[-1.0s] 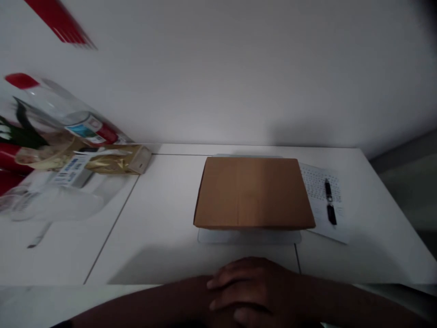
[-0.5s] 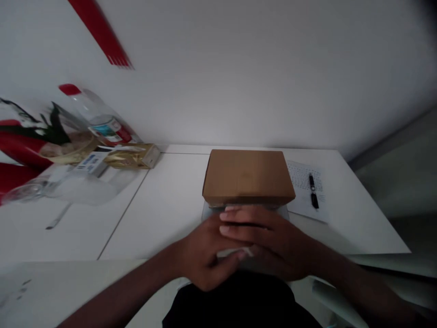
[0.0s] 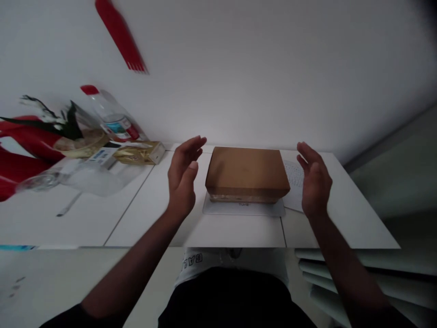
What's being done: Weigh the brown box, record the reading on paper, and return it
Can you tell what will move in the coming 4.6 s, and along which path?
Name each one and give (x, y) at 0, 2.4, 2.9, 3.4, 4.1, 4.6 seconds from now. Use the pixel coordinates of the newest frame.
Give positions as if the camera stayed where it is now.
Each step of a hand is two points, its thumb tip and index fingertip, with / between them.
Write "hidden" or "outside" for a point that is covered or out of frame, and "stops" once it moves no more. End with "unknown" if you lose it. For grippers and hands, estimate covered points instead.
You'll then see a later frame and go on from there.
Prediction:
brown cardboard box: (247, 174) (231, 175) (183, 176) (145, 190) (143, 195) (144, 195)
left hand: (199, 163)/(199, 139) (191, 187)/(188, 163) (130, 201)/(130, 169) (85, 221)/(76, 191) (92, 224)/(81, 199) (92, 224)/(76, 202)
right hand: (315, 164)/(302, 146) (269, 179)/(262, 165) (226, 176)/(220, 159) unknown

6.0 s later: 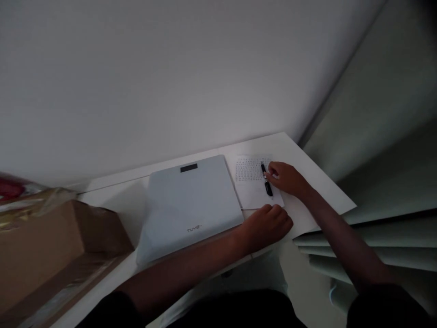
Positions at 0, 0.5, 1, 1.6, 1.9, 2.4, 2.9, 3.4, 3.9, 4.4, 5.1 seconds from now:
black pen: (266, 179) (268, 179) (289, 163) (287, 170) (285, 172) (286, 171) (286, 170) (286, 170) (284, 179) (271, 183) (271, 181)
left hand: (281, 221)/(280, 223) (280, 218)/(283, 216) (280, 218)/(281, 218) (280, 218)/(280, 219) (280, 217)/(280, 219) (279, 217)/(280, 219) (280, 218)/(280, 220) (279, 218)/(280, 219) (281, 218)/(281, 220) (281, 219)/(280, 220) (260, 263)/(265, 253)
right hand: (265, 175)/(272, 176) (264, 173)/(260, 169) (274, 154)/(277, 159) (262, 171)/(272, 176) (263, 170)/(271, 177) (264, 170)/(271, 177) (264, 170)/(271, 176) (265, 170)/(272, 177) (267, 169)/(269, 167) (271, 172)/(260, 169) (274, 171)/(264, 164)

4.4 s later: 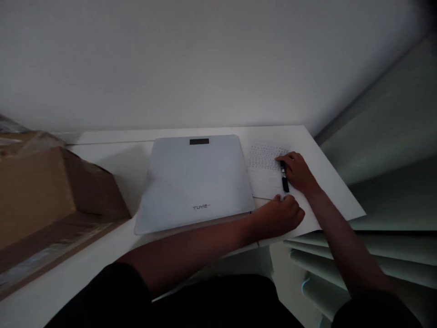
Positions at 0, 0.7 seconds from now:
left hand: (294, 213)/(291, 214) (273, 255)/(280, 245)

